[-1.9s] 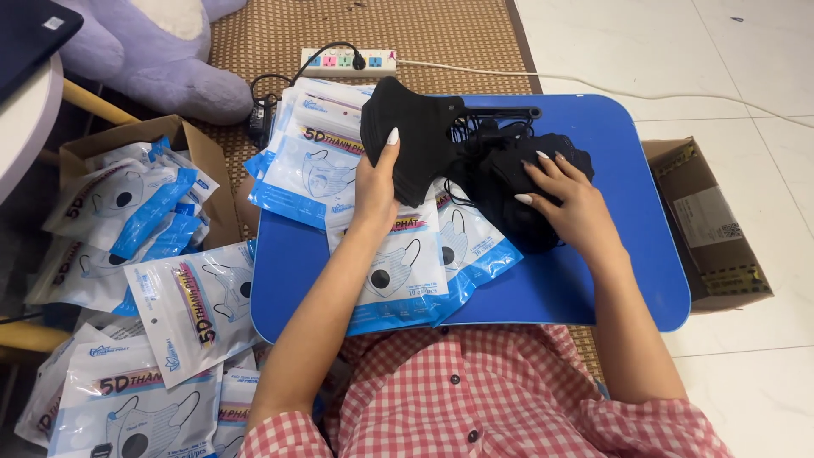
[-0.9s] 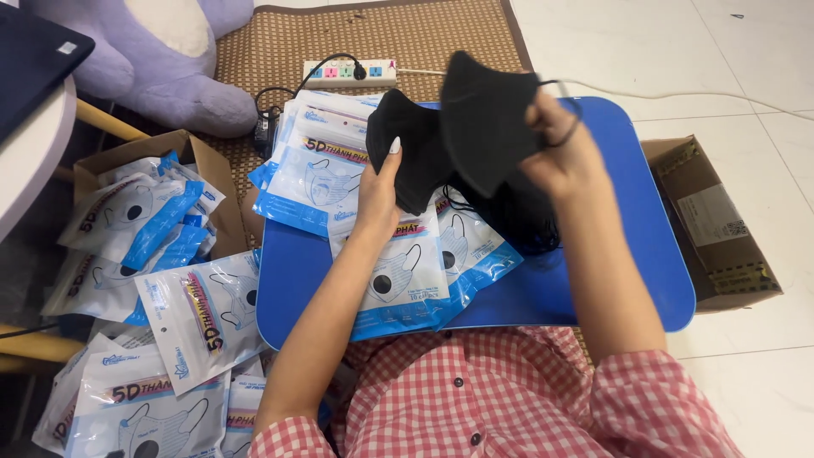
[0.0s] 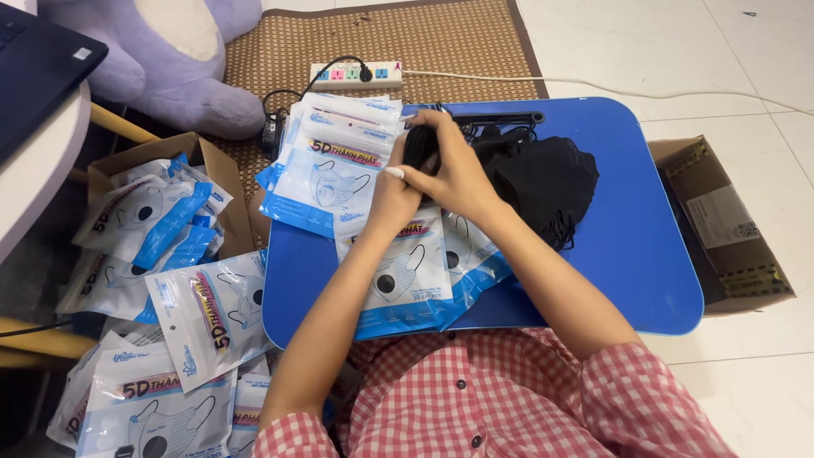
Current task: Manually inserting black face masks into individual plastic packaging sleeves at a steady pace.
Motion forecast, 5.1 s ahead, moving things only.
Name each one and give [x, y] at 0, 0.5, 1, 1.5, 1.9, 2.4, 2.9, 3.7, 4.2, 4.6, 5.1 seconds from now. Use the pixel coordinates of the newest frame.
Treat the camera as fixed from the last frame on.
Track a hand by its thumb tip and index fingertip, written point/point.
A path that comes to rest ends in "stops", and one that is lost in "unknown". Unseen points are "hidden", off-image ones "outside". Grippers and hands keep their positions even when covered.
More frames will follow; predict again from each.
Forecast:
stack of black face masks: [422, 146] [429, 146] [431, 146] [413, 126] [417, 134] [468, 116] [474, 116] [476, 114] [422, 148] [414, 163] [436, 168]
blue and white plastic mask sleeve: [328, 179] [328, 179] [328, 179] [328, 179] [328, 179] [333, 181] [308, 153] [341, 140] [338, 138] [336, 132] [379, 129]
left hand: [430, 167]/[421, 129] [433, 166]/[421, 131] [442, 188]/[425, 149] [413, 150]/[409, 140] [424, 149]/[419, 135] [324, 168]/[282, 145] [256, 123]/[258, 121] [355, 187]/[354, 166] [360, 179]/[364, 169] [359, 152]/[363, 138] [434, 169]/[437, 147]
right hand: [396, 173]/[416, 117] [407, 151]/[424, 116] [404, 160]/[411, 123] [442, 141]/[435, 117] [437, 159]/[437, 139] [481, 130]/[473, 129] [488, 126]/[480, 127] [494, 117]/[481, 121] [446, 148]/[435, 139] [437, 167]/[432, 151] [428, 167]/[417, 145]

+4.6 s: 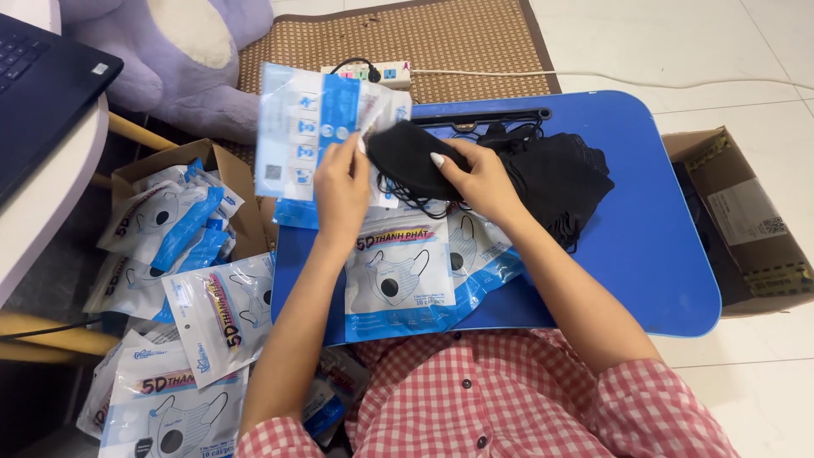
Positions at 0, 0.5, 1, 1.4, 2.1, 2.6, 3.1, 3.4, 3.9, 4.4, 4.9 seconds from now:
stack of black face masks: [413, 160] [436, 164] hidden hidden hidden hidden hidden hidden hidden hidden hidden
blue and white plastic mask sleeve: [328, 134] [369, 129] [406, 137] [383, 150] [455, 229] stops
second stack of black face masks: hidden hidden hidden hidden hidden hidden [526, 110] [530, 90] [448, 142] stops
loose pile of black face masks: [556, 182] [556, 182] [556, 182] [556, 182] [558, 154] [566, 154] stops
left hand: [357, 152]/[361, 138] [429, 166]/[431, 144] [410, 156]/[429, 130] [344, 139]/[339, 127] [449, 154]/[434, 124] [437, 149]/[449, 134] [437, 152]/[448, 135] [437, 150]/[444, 132] [442, 149]/[450, 142] [440, 145]/[439, 140] [439, 152]/[450, 143]
right hand: [436, 163]/[431, 147] [427, 164]/[417, 142] [450, 137]/[441, 124] [492, 214]/[506, 145] [545, 120]/[549, 97] [495, 169]/[496, 146] [552, 109]/[549, 98] [574, 98]/[563, 91] [489, 159]/[474, 151] [559, 157]/[596, 120] [661, 82]/[644, 61]

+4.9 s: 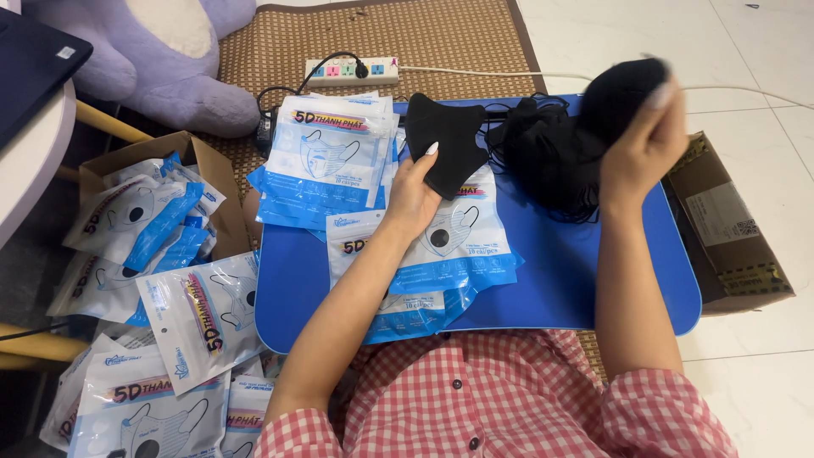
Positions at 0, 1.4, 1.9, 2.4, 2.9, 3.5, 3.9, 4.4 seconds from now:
left hand: [431, 152]/[441, 144] [439, 148]/[436, 148] [444, 149]/[440, 147] [448, 151]/[452, 152] [435, 148]/[436, 144] [436, 145]/[434, 140] [429, 151]/[439, 146] [436, 151]/[438, 148]
right hand: [650, 91]/[633, 70] [546, 146]/[574, 132] [577, 124]/[577, 137] [535, 100]/[527, 112] [533, 113]/[541, 95] [554, 151]/[567, 139] [601, 87]/[581, 83] [523, 110]/[489, 114]

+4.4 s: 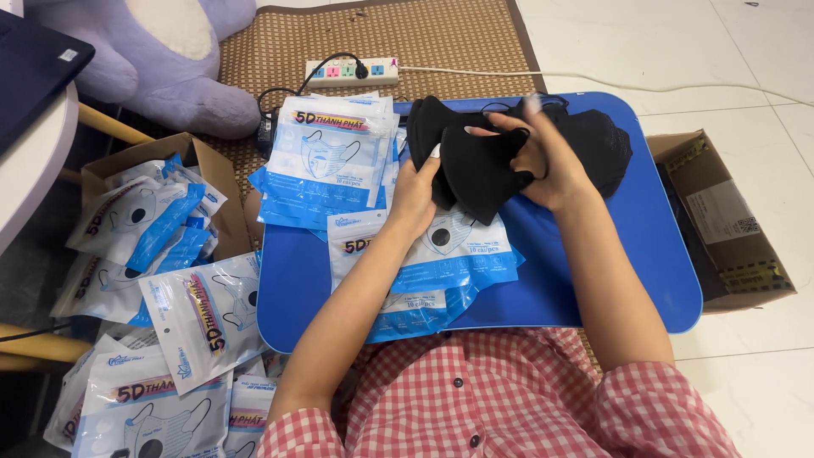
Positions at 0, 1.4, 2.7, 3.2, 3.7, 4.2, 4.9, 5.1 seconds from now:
second stack of black face masks: [448, 150] [451, 143] [461, 140] [455, 147] [445, 144] [445, 143] [440, 144] [438, 143]
left hand: [439, 151]/[441, 148] [448, 152]/[444, 149] [447, 148]/[457, 145] [456, 158]/[452, 154] [445, 152]/[440, 145] stops
right hand: [527, 111]/[493, 114] [547, 147]/[566, 135] [506, 109]/[493, 101] [496, 136]/[497, 120] [494, 201]/[508, 177] [528, 178]/[534, 145] [541, 169]/[553, 125] [567, 129]/[570, 107]

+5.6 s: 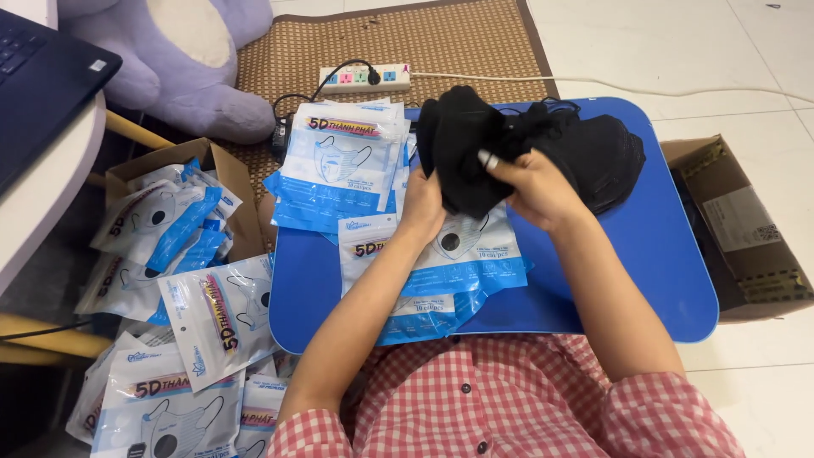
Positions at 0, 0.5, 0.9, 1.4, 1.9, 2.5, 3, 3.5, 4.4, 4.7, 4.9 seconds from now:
second stack of black face masks: [458, 144] [452, 145] [464, 142] [451, 137] [449, 135] [441, 135] [447, 139] [440, 141] [449, 145] stops
left hand: [451, 157]/[456, 151] [453, 152]/[460, 152] [468, 161]/[467, 153] [456, 155]/[451, 146] [447, 151]/[442, 143] [444, 148]/[441, 136] [436, 147]/[446, 135] [438, 149]/[430, 136] [448, 154]/[441, 140] [457, 160]/[457, 144] [451, 161]/[458, 148]
right hand: [495, 158]/[490, 145] [522, 125]/[518, 125] [513, 127]/[508, 125] [459, 166]/[469, 122] [535, 147]/[543, 97] [468, 169]/[467, 130] [467, 171]/[460, 140] [541, 167]/[572, 150] [565, 102]/[572, 96] [476, 142]/[466, 138] [455, 166]/[449, 153]

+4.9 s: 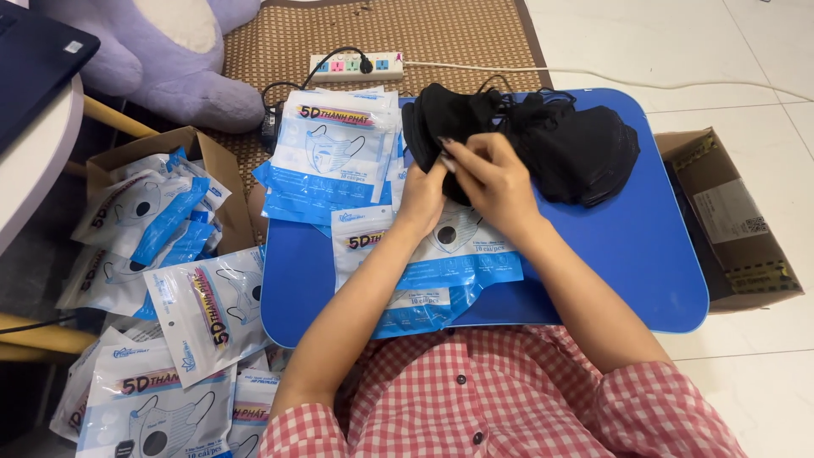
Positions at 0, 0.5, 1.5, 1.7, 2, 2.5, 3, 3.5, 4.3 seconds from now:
second stack of black face masks: [448, 135] [449, 138] [446, 134] [447, 133] [448, 137] [466, 156] [463, 158] [479, 163] [443, 135]
left hand: [448, 154]/[455, 140] [455, 150]/[458, 135] [437, 141]/[443, 123] [434, 141]/[442, 122] [447, 150]/[448, 131] [447, 157]/[464, 148] [475, 171]/[467, 150] [479, 181]/[473, 137] [446, 147]/[428, 126]
right hand: [452, 159]/[447, 144] [476, 149]/[472, 107] [485, 182]/[478, 139] [492, 179]/[485, 142] [603, 114]/[595, 110] [481, 123]/[469, 121] [453, 148]/[442, 104] [460, 171]/[455, 116] [548, 178]/[572, 126]

